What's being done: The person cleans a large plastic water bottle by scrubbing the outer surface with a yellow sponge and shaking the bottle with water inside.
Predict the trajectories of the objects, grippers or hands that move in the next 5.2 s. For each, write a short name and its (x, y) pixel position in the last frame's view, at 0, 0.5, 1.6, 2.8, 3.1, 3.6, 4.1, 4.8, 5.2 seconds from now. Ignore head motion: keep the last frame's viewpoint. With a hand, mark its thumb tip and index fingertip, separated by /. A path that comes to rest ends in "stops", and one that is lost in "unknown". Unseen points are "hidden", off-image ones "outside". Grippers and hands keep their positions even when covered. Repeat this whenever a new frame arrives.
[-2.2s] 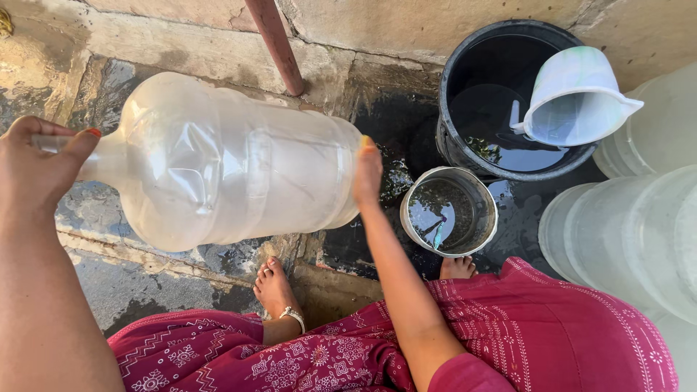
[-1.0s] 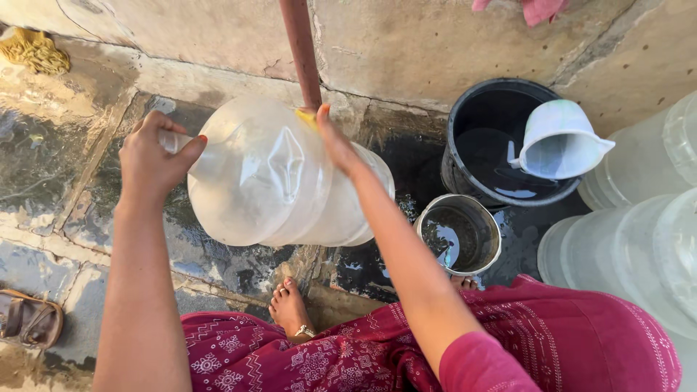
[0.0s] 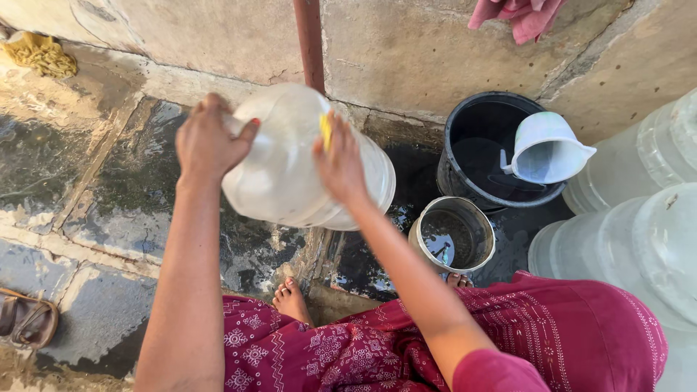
large clear plastic water bottle: (305, 160) (305, 154) (305, 152) (301, 163) (299, 159) (298, 155) (297, 156) (290, 164) (299, 154)
yellow sponge: (326, 131) (310, 144) (348, 120) (354, 157) (392, 197) (331, 163) (386, 200) (327, 159) (369, 160)
left hand: (254, 124)/(227, 114) (274, 119)/(253, 110) (255, 115)/(246, 111) (217, 135)/(212, 132) (211, 132)/(204, 131) (208, 128)/(201, 127) (209, 123)/(198, 125) (200, 124)/(179, 129) (222, 118)/(207, 118)
right hand: (313, 138)/(335, 106) (294, 179)/(302, 132) (348, 134)/(351, 105) (347, 172)/(357, 146) (405, 185)/(385, 185) (321, 211)/(326, 166) (411, 184)/(376, 191) (324, 202)/(329, 160) (354, 179)/(363, 155)

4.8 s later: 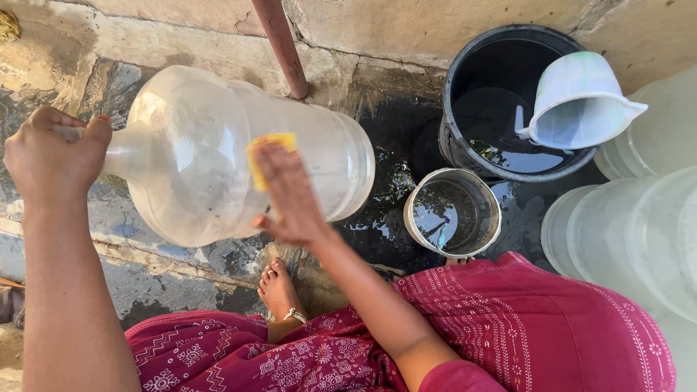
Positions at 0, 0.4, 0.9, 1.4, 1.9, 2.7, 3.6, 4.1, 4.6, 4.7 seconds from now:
large clear plastic water bottle: (237, 158) (241, 149) (239, 153) (226, 149) (219, 153) (218, 152) (227, 152) (222, 143) (229, 142) (227, 140)
yellow sponge: (270, 157) (334, 148) (258, 83) (245, 132) (238, 144) (229, 220) (316, 150) (258, 181) (360, 164) (355, 182)
left hand: (102, 124)/(76, 132) (123, 116)/(104, 117) (131, 112)/(108, 110) (141, 106)/(98, 98) (139, 114)/(99, 105) (118, 112)/(79, 105) (109, 135)/(86, 130) (99, 125)/(75, 119) (99, 123)/(74, 119) (101, 119)/(74, 117)
right hand: (266, 215)/(277, 155) (312, 176)/(328, 141) (263, 96)/(256, 66) (222, 176)/(258, 115) (210, 194)/(253, 127) (198, 284)/(232, 210) (301, 172)/(319, 137) (237, 235)/(260, 180) (372, 161)/(363, 156) (383, 163)/(347, 164)

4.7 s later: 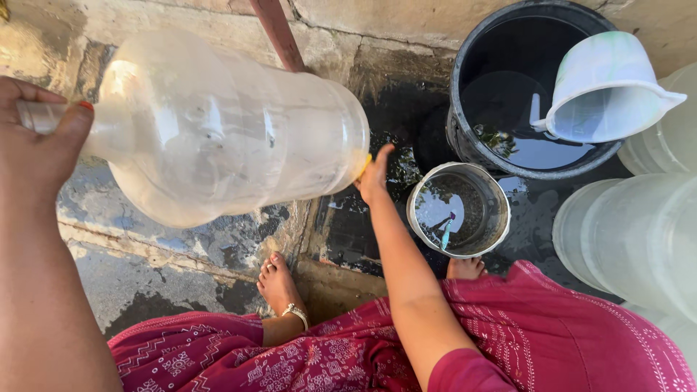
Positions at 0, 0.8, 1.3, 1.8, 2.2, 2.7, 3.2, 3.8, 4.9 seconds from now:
large clear plastic water bottle: (223, 128) (232, 144) (237, 141) (232, 142) (228, 142) (234, 139) (226, 157) (210, 174) (198, 194)
yellow sponge: (363, 168) (259, 151) (369, 188) (356, 139) (346, 158) (247, 141) (257, 106) (197, 102) (228, 107)
left hand: (85, 110)/(56, 109) (89, 126)/(56, 130) (93, 117)/(63, 121) (94, 125)/(52, 123) (93, 124)/(50, 121) (107, 112)/(86, 109) (123, 117)/(96, 112) (119, 124)/(88, 121) (95, 125)/(91, 124)
right hand: (392, 147)/(355, 149) (245, 216)/(257, 147) (398, 159)/(356, 160) (341, 144)/(355, 125) (317, 181)/(345, 144) (245, 229)/(248, 152) (271, 130)/(262, 85) (197, 129)/(209, 74) (205, 152)/(241, 75)

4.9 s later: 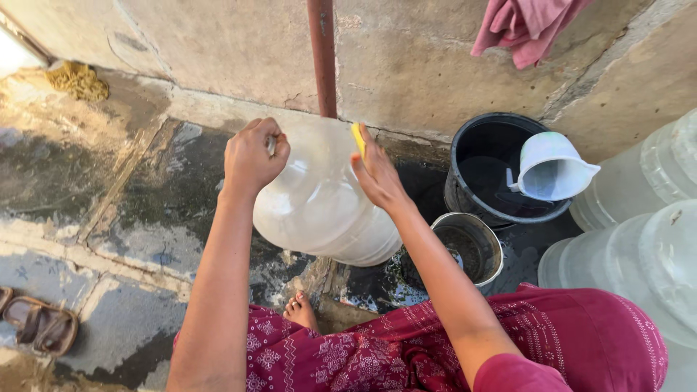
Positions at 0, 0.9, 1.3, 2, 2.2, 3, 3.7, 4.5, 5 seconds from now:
large clear plastic water bottle: (325, 191) (319, 186) (323, 182) (319, 173) (312, 175) (309, 184) (309, 180) (299, 187) (311, 181)
yellow sponge: (358, 138) (402, 193) (352, 151) (358, 184) (402, 192) (331, 183) (341, 193) (316, 156) (273, 203)
left hand: (281, 139)/(275, 139) (251, 145)/(249, 142) (245, 145)/(245, 145) (232, 141)/(234, 141) (221, 146)/(222, 148) (232, 146)/(213, 148) (241, 139)/(223, 139) (262, 136)/(245, 136) (272, 130)/(258, 131)
right hand: (345, 160)/(363, 124) (397, 200)/(402, 184) (361, 168)/(349, 142) (352, 218)/(360, 180) (396, 197)/(405, 186) (330, 231)/(329, 188) (335, 228)/(346, 188) (310, 190)/(307, 153) (232, 257)/(233, 216)

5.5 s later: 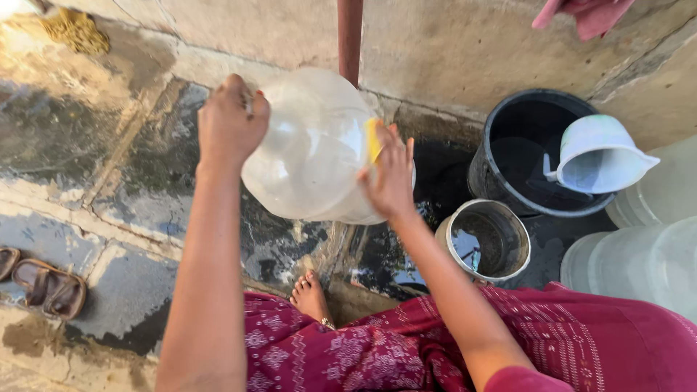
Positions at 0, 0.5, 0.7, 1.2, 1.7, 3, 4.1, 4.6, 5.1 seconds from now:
large clear plastic water bottle: (319, 149) (326, 144) (328, 141) (328, 141) (324, 151) (323, 155) (306, 181) (305, 169) (308, 165)
yellow sponge: (374, 139) (350, 167) (389, 147) (349, 173) (393, 215) (345, 156) (397, 177) (379, 212) (387, 188)
left hand: (256, 97)/(246, 101) (243, 104)/(237, 109) (242, 101)/(238, 105) (243, 102)/(235, 107) (227, 103)/(217, 110) (229, 104)/(216, 108) (322, 155)/(303, 138) (345, 146)/(340, 135) (350, 140)/(344, 132)
right hand: (359, 168)/(382, 133) (338, 215)/(354, 161) (389, 164)/(394, 139) (335, 223)/(351, 171) (424, 199)/(386, 197) (339, 214)/(341, 156) (370, 175)/(400, 168) (354, 235)/(373, 204) (394, 178)/(388, 172)

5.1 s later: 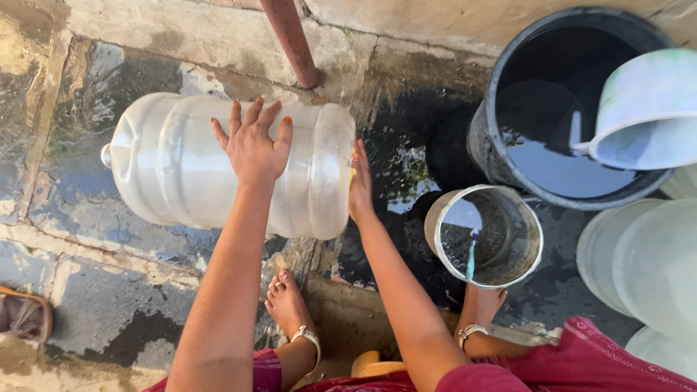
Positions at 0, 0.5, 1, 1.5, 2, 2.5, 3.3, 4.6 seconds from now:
large clear plastic water bottle: (232, 166) (232, 160) (235, 151) (234, 151) (231, 151) (227, 151) (229, 170) (295, 179)
yellow sponge: (353, 167) (353, 178) (357, 170) (350, 183) (351, 169) (324, 190) (320, 146) (236, 153)
left hand: (286, 120)/(278, 104) (288, 116)/(280, 101) (290, 106)/(281, 93) (287, 100)/(278, 88) (287, 100)/(279, 89) (287, 98)/(278, 89) (281, 99)/(269, 88) (206, 178)/(178, 167)
right hand: (360, 157)/(354, 142) (347, 173)/(349, 165) (355, 174)/(354, 173) (346, 182)/(339, 171) (349, 166)/(347, 159) (340, 187)/(336, 187) (295, 180)/(294, 144) (220, 190)/(232, 148)

